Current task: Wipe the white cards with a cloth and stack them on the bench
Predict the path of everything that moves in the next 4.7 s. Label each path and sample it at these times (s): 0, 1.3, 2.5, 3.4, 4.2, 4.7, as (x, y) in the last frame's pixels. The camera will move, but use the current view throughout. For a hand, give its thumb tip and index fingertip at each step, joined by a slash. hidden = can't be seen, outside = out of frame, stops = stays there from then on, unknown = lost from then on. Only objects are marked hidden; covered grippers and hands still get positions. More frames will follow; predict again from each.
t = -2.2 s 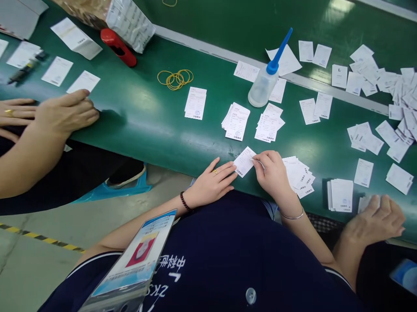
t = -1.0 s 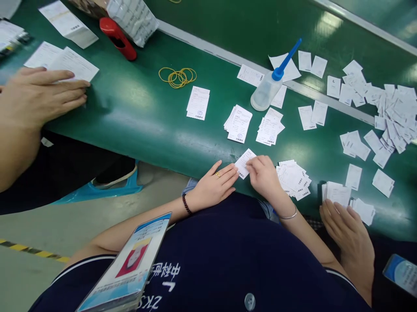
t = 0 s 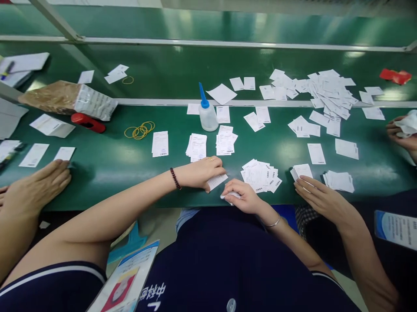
white cloth glove: (232, 195) (230, 198) (229, 188) (224, 172) (225, 169) (228, 169)
white printed card: (217, 180) hidden (197, 147) stops
white printed card: (224, 145) (227, 143) (213, 175) (214, 175) (212, 189) (185, 173)
left hand: (208, 188)/(223, 175) (228, 157)/(229, 132) (205, 174)/(209, 167) (209, 204)/(213, 192) (203, 209)/(209, 203) (178, 185)/(173, 190)
right hand: (225, 197)/(223, 198) (224, 199)/(221, 201) (224, 187)/(222, 187) (219, 171)/(218, 172) (220, 166)/(221, 167) (223, 164)/(225, 165)

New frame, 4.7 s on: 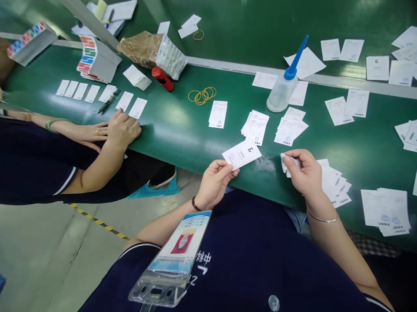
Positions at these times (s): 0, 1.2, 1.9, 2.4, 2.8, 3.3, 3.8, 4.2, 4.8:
white cloth glove: (289, 164) (246, 167) (246, 172) (245, 172) (246, 170) (256, 161) (267, 152) (271, 155) (270, 168)
white printed card: (242, 154) (247, 166) (253, 161) (251, 162) (252, 162) (251, 167) (255, 165) (256, 166) hidden
left hand: (236, 165)/(227, 167) (244, 188)/(250, 179) (241, 184)/(247, 178) (239, 183)/(245, 178) (233, 178)/(244, 164) (247, 189)/(249, 174) (245, 186)/(250, 174) (245, 185)/(250, 175) (266, 173)/(264, 165)
right hand: (286, 157)/(285, 158) (252, 166)/(248, 168) (249, 169)/(245, 172) (245, 168)/(243, 172) (246, 172)/(243, 176) (261, 160)/(259, 162) (266, 155)/(263, 158) (272, 151)/(272, 154) (275, 155)/(274, 154)

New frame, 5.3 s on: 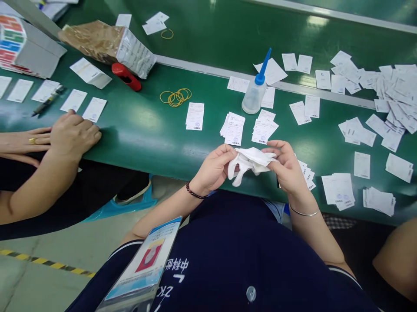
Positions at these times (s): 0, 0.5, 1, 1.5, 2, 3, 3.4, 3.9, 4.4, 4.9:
white cloth glove: (250, 162) (259, 163) (263, 164) (241, 174) (240, 169) (251, 159) (257, 158) (262, 162) (251, 168) (252, 164)
white printed card: hidden hidden (240, 170) (235, 165) (234, 167) (237, 165) (235, 178) (237, 166) stops
left hand: (240, 150)/(232, 156) (250, 149)/(238, 154) (254, 149)/(245, 150) (227, 187)/(233, 179) (227, 187)/(233, 181) (227, 187)/(233, 180) (225, 191)/(226, 191) (221, 178)/(220, 171) (224, 190)/(231, 180) (226, 190)/(231, 180)
right hand: (264, 161)/(267, 145) (275, 148)/(274, 145) (270, 162)/(276, 164) (244, 166)/(241, 162) (240, 166)/(232, 161) (249, 163)/(238, 157) (261, 156)/(253, 150) (265, 159)/(259, 152) (250, 165)/(244, 163) (254, 163)/(246, 160)

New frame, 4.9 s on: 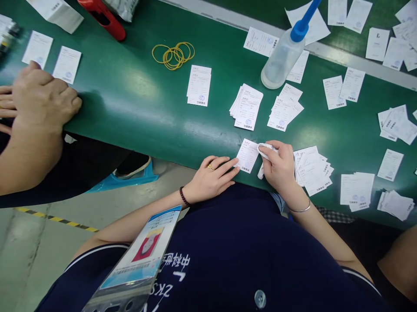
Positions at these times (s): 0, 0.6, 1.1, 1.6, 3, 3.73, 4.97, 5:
white cloth glove: (265, 155) (262, 163) (265, 164) (275, 165) (276, 169) (273, 168) stops
white printed card: (247, 156) (248, 155) (248, 156) (248, 158) (236, 54) (232, 38) hidden hidden
left hand: (231, 180)/(239, 170) (233, 180)/(238, 170) (233, 181)/(239, 171) (238, 169)/(260, 148) (211, 43)/(243, 31) (210, 34)/(238, 15) unknown
right hand: (267, 153)/(259, 149) (265, 163)/(252, 165) (267, 163)/(254, 163) (276, 163)/(271, 157) (279, 166)/(272, 161) (275, 164)/(269, 160) stops

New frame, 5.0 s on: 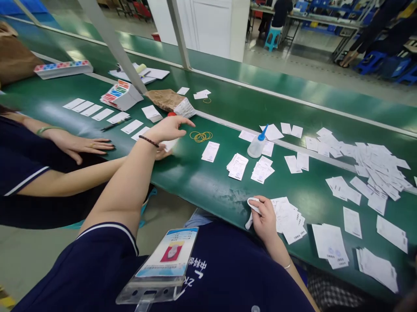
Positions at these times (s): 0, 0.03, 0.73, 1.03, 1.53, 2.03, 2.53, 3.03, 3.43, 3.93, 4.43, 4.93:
white cloth glove: (252, 208) (252, 209) (251, 208) (251, 207) (251, 207) (251, 207) (251, 208) (251, 207) (251, 207) (251, 206) (249, 207) (247, 200)
white printed card: (261, 172) (261, 172) (261, 172) (261, 172) (260, 172) (258, 173) (244, 175) (237, 184) (237, 181) (234, 186) stops
right hand: (254, 207)/(248, 202) (254, 207)/(248, 202) (254, 208)/(246, 202) (255, 208)/(246, 202) (254, 207)/(246, 202) (254, 207)/(246, 202) (254, 207)/(247, 202) (254, 208)/(247, 202) (253, 207)/(247, 202) (253, 207)/(247, 201) (249, 207)/(244, 201) (250, 200)/(242, 195)

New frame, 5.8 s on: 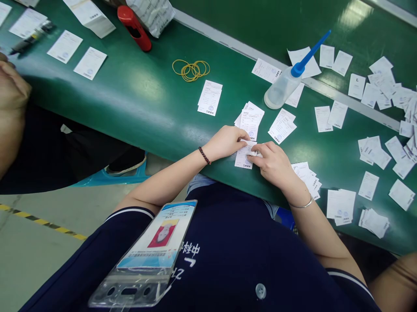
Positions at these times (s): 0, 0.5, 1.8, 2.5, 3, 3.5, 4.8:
white cloth glove: (253, 150) (250, 155) (258, 157) (258, 166) (253, 168) (260, 173) (264, 180)
right hand: (258, 156)/(248, 160) (255, 157)/(245, 161) (265, 159)/(254, 162) (263, 170)/(250, 168) (258, 172)/(245, 168) (260, 173)/(248, 171) (265, 179)/(256, 176)

